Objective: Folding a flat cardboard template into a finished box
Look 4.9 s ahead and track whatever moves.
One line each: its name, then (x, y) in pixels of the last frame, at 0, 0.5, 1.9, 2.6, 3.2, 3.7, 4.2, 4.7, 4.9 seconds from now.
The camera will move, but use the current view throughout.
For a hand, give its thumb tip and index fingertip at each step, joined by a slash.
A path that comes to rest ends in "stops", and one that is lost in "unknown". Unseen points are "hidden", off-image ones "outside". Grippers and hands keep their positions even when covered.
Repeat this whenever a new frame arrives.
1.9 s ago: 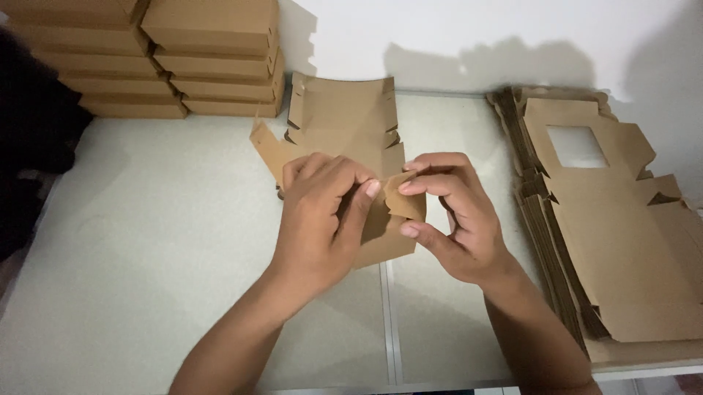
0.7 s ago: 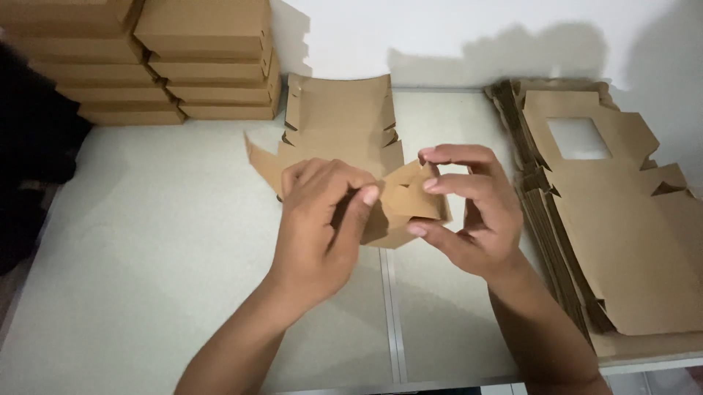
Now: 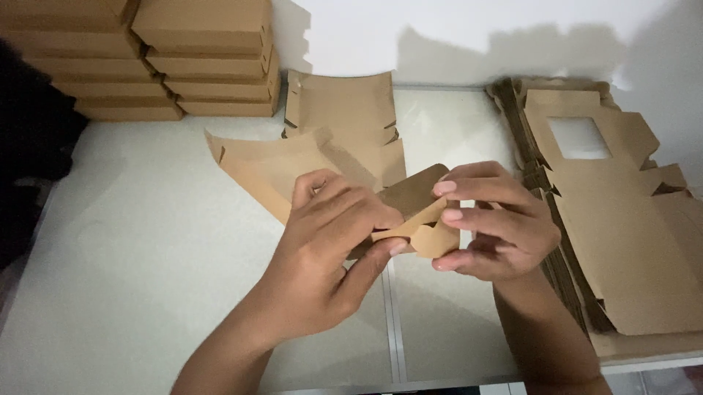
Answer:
partly folded brown cardboard box: (379, 211) (373, 216) (374, 236) (381, 238) (376, 245) (372, 221) (374, 218) (374, 230) (371, 223)
left hand: (402, 236)/(393, 239) (387, 225)/(392, 240) (383, 202)/(396, 212) (382, 201)/(393, 210) (377, 207)/(391, 220) (361, 202)/(388, 196) (368, 200)/(395, 194) (373, 193)/(380, 206) (375, 195)/(382, 207)
right hand: (438, 263)/(451, 215) (435, 253)/(423, 222) (389, 234)/(400, 220) (428, 227)/(416, 201) (422, 252)/(405, 216) (397, 230)/(395, 197) (399, 223)/(395, 197) (395, 221)/(410, 210) (400, 213)/(395, 205)

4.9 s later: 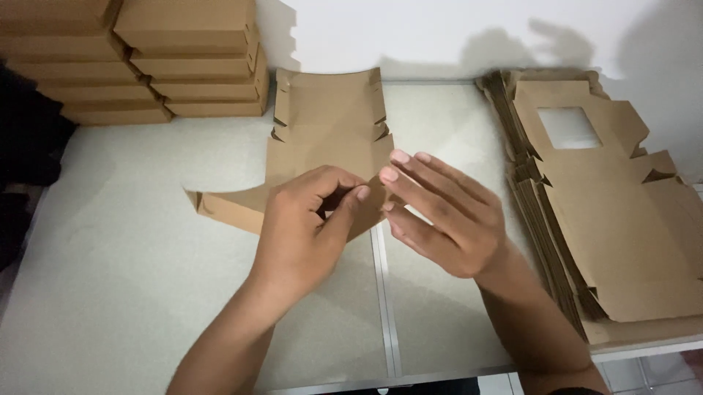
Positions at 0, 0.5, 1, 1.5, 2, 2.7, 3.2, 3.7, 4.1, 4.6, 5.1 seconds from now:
partly folded brown cardboard box: (357, 217) (360, 229) (371, 229) (368, 232) (369, 241) (368, 236) (368, 231) (353, 203) (348, 191) (343, 178) (399, 171)
left hand: (360, 189)/(368, 201) (371, 196)/(385, 204) (375, 203)/(382, 217) (376, 204)/(382, 212) (375, 203)/(382, 195) (384, 206)/(389, 194) (386, 201)/(395, 173) (422, 230)/(420, 189) (401, 201)/(426, 177) (384, 200)/(427, 173) (417, 206)/(381, 136)
right hand: (386, 206)/(379, 199) (397, 215)/(388, 211) (415, 238)/(413, 195) (425, 233)/(387, 182) (407, 243)/(390, 214) (404, 218)/(384, 184) (406, 210)/(406, 193) (440, 188)/(446, 191) (430, 182)/(432, 176) (433, 183)/(433, 180) (514, 160)/(526, 160)

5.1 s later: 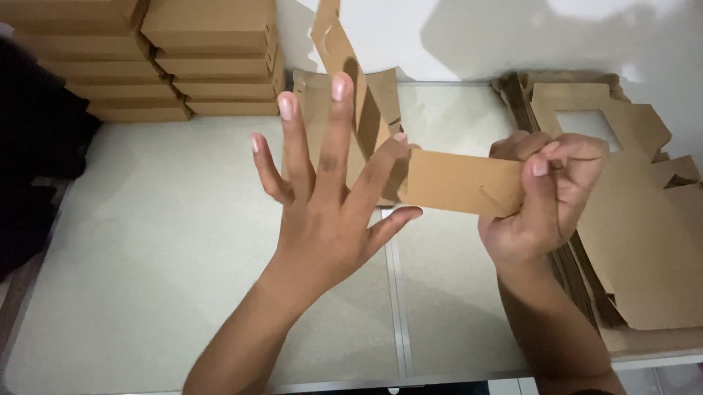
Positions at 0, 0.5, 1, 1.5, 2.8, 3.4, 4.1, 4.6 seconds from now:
partly folded brown cardboard box: (417, 170) (420, 182) (400, 177) (412, 199) (430, 231) (413, 220) stops
left hand: (435, 205)/(400, 135) (391, 185)/(365, 164) (367, 180)/(365, 173) (377, 192)/(383, 200) (418, 205)/(422, 178) (389, 198)/(400, 166) (392, 170)/(389, 190) (406, 203)/(410, 207)
right hand: (535, 160)/(547, 160) (539, 154)/(537, 161) (520, 178)/(496, 184) (469, 179)/(448, 168) (454, 170)/(449, 198) (435, 169)/(431, 194) (436, 167)/(429, 193) (430, 182)/(425, 202)

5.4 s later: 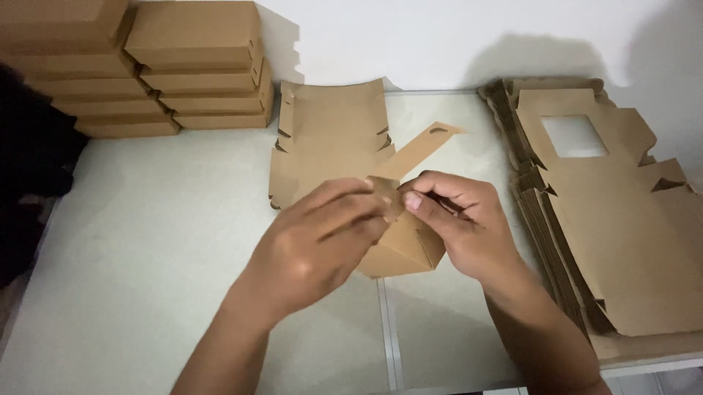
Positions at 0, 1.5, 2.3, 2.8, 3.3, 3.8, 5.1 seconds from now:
partly folded brown cardboard box: (401, 225) (409, 195) (402, 202) (406, 193) (409, 188) (340, 144) (337, 183)
left hand: (381, 223)/(384, 221) (378, 202)/(389, 160) (370, 205)/(368, 208) (371, 205)/(371, 206) (366, 189)/(366, 187) (352, 177)/(266, 91) (324, 237)/(325, 236)
right hand: (408, 192)/(406, 214) (399, 216)/(391, 214) (381, 217)/(363, 231) (408, 212)/(390, 196) (398, 208)/(382, 201) (437, 188)/(398, 188) (382, 238)/(385, 237)

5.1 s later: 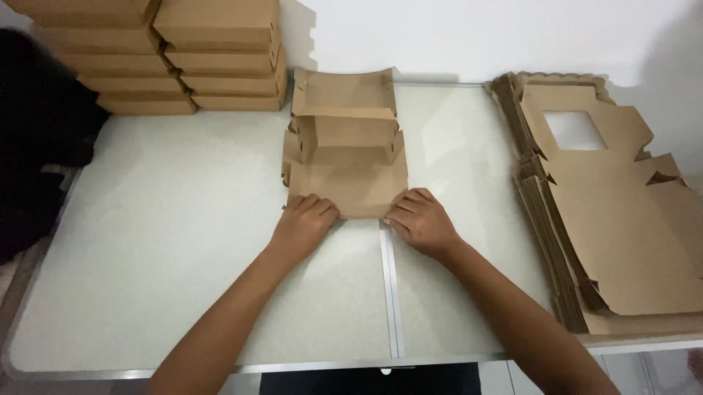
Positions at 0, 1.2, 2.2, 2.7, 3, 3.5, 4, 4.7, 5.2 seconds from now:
partly folded brown cardboard box: (346, 165) (346, 162) (347, 160) (351, 157) (352, 157) (352, 159) (353, 169) (358, 173) (356, 187)
left hand: (331, 216)/(332, 215) (315, 212)/(315, 214) (314, 211)/(318, 209) (317, 209)/(319, 208) (316, 209)/(319, 210) (313, 208)/(316, 207) (314, 218)/(315, 217) (338, 227)/(339, 227) (353, 243)/(354, 243)
right hand: (387, 218)/(389, 218) (387, 212)/(388, 212) (383, 213)/(386, 211) (397, 211)/(395, 208) (399, 212)/(396, 209) (391, 215)/(394, 214) (392, 221)/(398, 220) (386, 232)/(386, 228) (387, 245)/(386, 245)

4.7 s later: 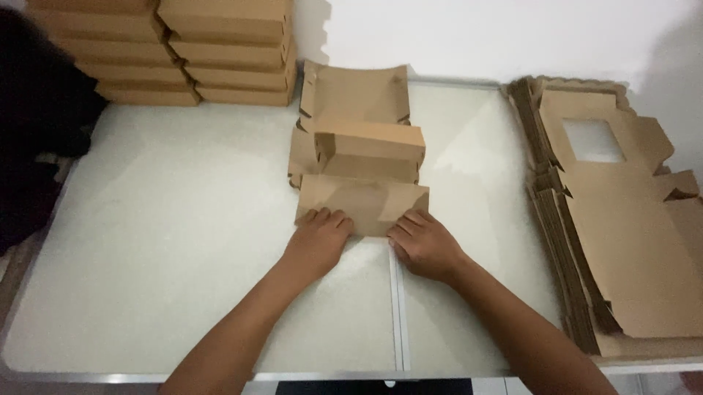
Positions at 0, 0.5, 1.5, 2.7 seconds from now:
partly folded brown cardboard box: (366, 179) (364, 193) stops
left hand: (344, 234)/(344, 233) (359, 252)/(360, 251) (365, 246)/(360, 247) (363, 246)/(352, 246)
right hand: (393, 241)/(393, 237) (393, 255)/(392, 254) (382, 251)/(394, 249) (378, 248)/(391, 232)

